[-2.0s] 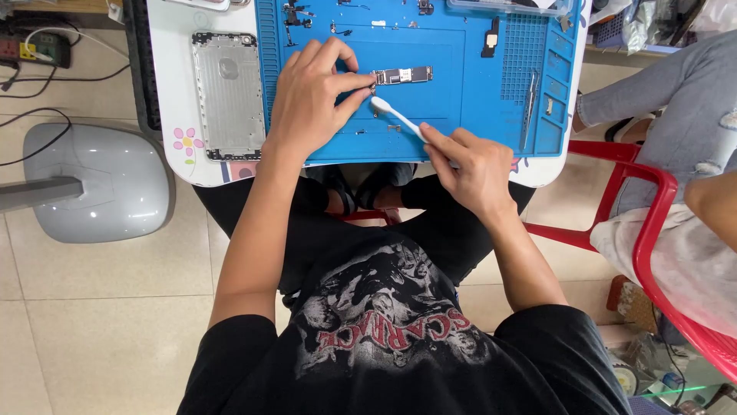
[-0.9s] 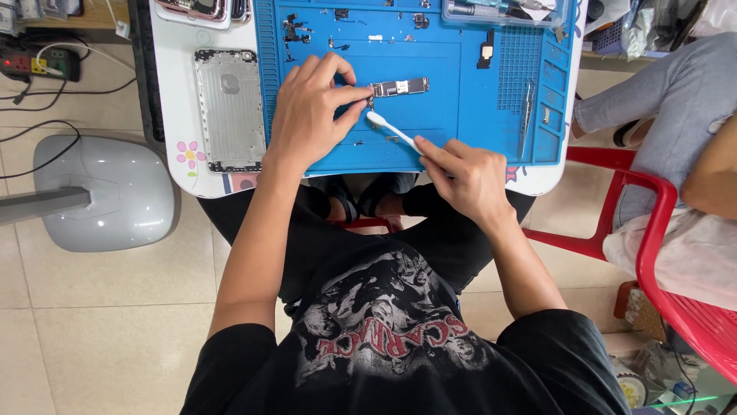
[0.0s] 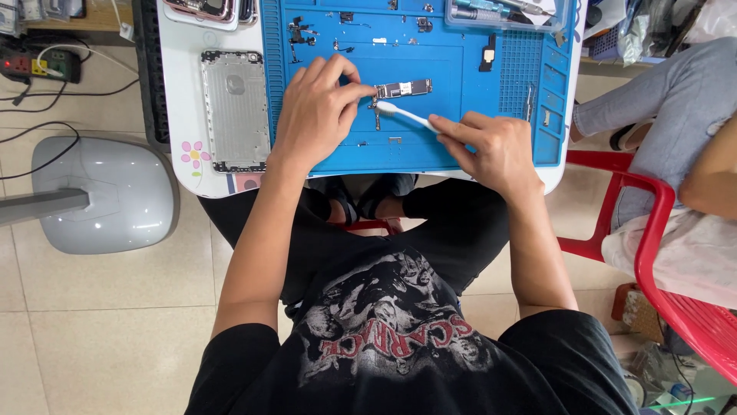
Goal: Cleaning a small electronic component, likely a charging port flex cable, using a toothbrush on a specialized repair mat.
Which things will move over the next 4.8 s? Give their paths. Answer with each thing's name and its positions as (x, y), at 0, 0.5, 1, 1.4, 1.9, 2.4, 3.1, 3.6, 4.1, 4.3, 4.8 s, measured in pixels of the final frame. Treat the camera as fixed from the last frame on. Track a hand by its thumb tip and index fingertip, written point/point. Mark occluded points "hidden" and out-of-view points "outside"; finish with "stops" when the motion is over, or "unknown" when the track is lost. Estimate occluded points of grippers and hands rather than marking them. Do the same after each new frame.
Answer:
white toothbrush: (423, 122) (416, 127) (429, 116) (449, 109) (425, 115) (413, 121) (401, 126) (393, 128) (409, 120) (415, 116) (405, 126)
left hand: (355, 93)/(372, 89) (357, 93)/(374, 90) (361, 93)/(375, 90) (371, 102)/(373, 90) (373, 103)/(372, 90) (373, 104)/(373, 90) (374, 105)/(366, 101) stops
right hand: (437, 143)/(426, 125) (433, 139)/(426, 122) (439, 140)/(441, 117) (453, 132)/(459, 111) (445, 131)/(451, 110) (418, 145)/(422, 123) (411, 149)/(411, 126) (419, 139)/(421, 116) (417, 145)/(418, 121) (423, 139)/(424, 117) (414, 149)/(416, 125)

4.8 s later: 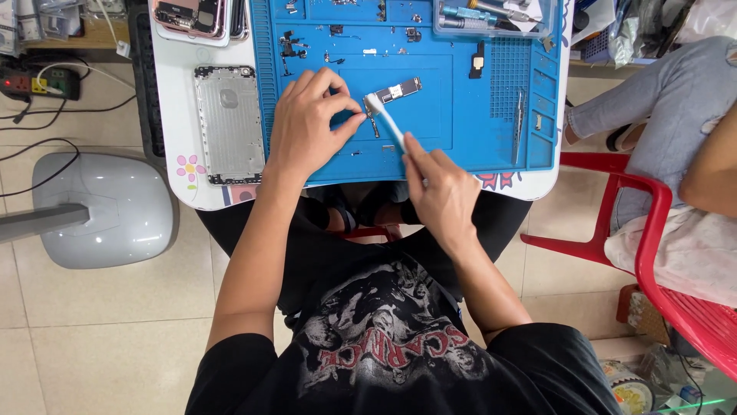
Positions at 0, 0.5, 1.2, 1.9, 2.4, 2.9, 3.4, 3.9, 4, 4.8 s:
white toothbrush: (398, 135) (394, 139) (424, 127) (494, 145) (489, 146) (476, 144) (478, 144) (476, 145) (473, 146) (427, 132)
L-shaped phone logic board: (390, 93) (392, 94) (389, 93) (393, 90) (388, 85) (393, 87) (400, 81) (401, 100) (401, 100) (389, 107)
left hand: (367, 115)/(356, 115) (364, 114)/(357, 114) (361, 114)/(357, 114) (381, 102)/(367, 88) (372, 97)/(366, 89) (384, 99)/(376, 86) (389, 87)/(392, 87) (385, 105)/(389, 115) (382, 112)/(385, 119) (375, 113)/(374, 109)
right hand: (408, 157)/(409, 133) (416, 151)/(417, 130) (438, 148)/(440, 126) (488, 172)/(494, 147) (482, 172)/(491, 148) (474, 169)/(482, 148) (473, 168)/(481, 146) (472, 168)/(481, 146) (472, 168)/(479, 147) (437, 158)/(429, 139)

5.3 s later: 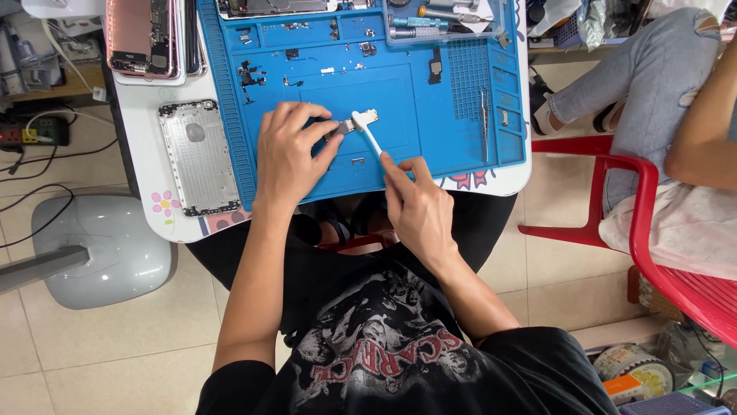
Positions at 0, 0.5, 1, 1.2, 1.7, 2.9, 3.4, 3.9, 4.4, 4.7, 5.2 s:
white toothbrush: (379, 151) (395, 140) (382, 145) (387, 144) (389, 139) (369, 141) (359, 135) (348, 136) (359, 123) (356, 122) (345, 125)
left hand: (339, 132)/(335, 129) (338, 132)/(336, 128) (331, 136)/(332, 126) (327, 136)/(329, 128) (327, 135)/(329, 128) (330, 139)/(309, 92) (331, 141)/(310, 93) (331, 138)/(308, 94) (335, 139)/(313, 123) (332, 137)/(316, 124) (332, 135)/(318, 127)
right hand: (389, 176)/(379, 158) (401, 165)/(398, 145) (394, 170)/(386, 151) (390, 170)/(386, 149) (396, 162)/(392, 145) (384, 161)/(374, 141) (378, 150)/(364, 136) (368, 149)/(354, 140) (378, 138)/(364, 125) (372, 137)/(361, 124) (362, 143)/(350, 125)

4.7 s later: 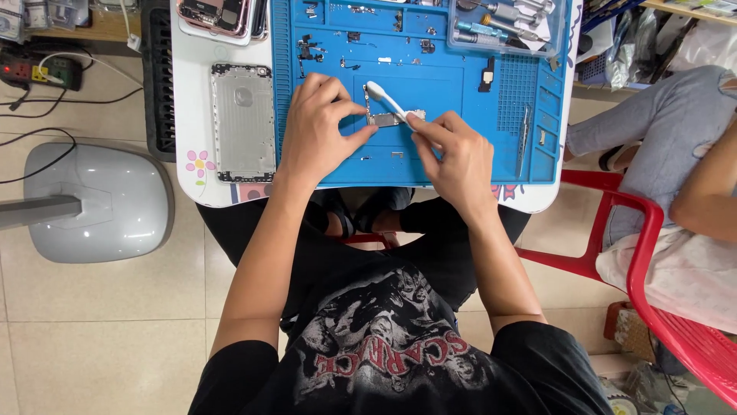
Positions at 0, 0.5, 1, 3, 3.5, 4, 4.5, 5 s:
white toothbrush: (404, 115) (395, 116) (417, 148) (466, 147) (471, 144) (461, 157) (471, 140) (488, 140)
left hand: (377, 126)/(364, 110) (379, 124)/(367, 113) (379, 126)/(367, 113) (662, 43)/(683, 78) unknown
right hand: (417, 132)/(409, 118) (406, 136)/(400, 117) (423, 172)/(423, 152) (467, 169)/(475, 153) (469, 171)/(477, 154) (468, 174)/(473, 160) (473, 165)/(477, 145) (490, 159)/(489, 137)

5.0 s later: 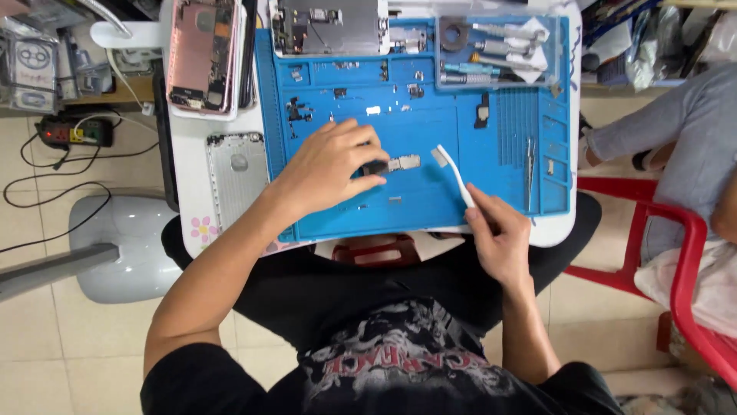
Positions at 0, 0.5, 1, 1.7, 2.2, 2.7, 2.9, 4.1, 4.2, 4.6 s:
white toothbrush: (463, 188) (456, 195) (437, 195) (410, 194) (402, 196) (398, 193) (415, 185) (400, 187) (410, 184) (412, 184)
L-shaped phone logic board: (393, 165) (375, 161) stops
right hand: (466, 207)/(464, 185) (462, 213)/(464, 195) (443, 216)/(439, 204) (421, 215)/(419, 200) (417, 217)/(413, 201) (413, 216)/(409, 202) (421, 212)/(418, 197) stops

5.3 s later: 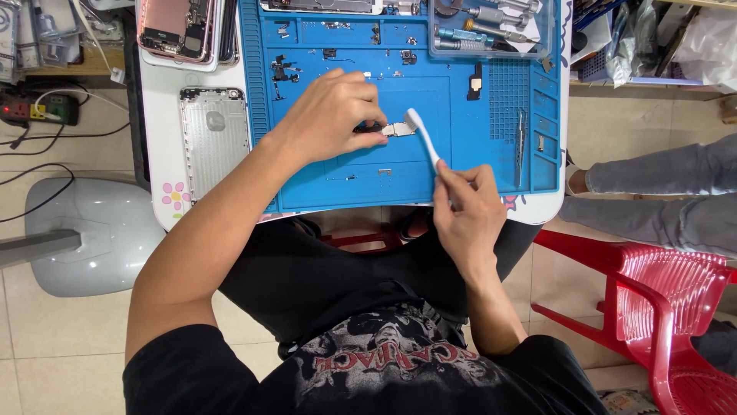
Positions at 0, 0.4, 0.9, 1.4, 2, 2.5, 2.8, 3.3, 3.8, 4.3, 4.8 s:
white toothbrush: (433, 153) (427, 155) (436, 150) (426, 161) (428, 154) (430, 152) (430, 154) (437, 154) (424, 164) (418, 164) (510, 162)
right hand: (438, 181)/(438, 162) (433, 185)/(432, 166) (439, 180)/(434, 165) (437, 185)/(430, 170) (430, 184)/(428, 166) (432, 179)/(432, 162) (433, 183)/(432, 165) (439, 181)/(439, 165) (435, 189)/(432, 171) (432, 187)/(429, 169) (482, 192)/(502, 163)

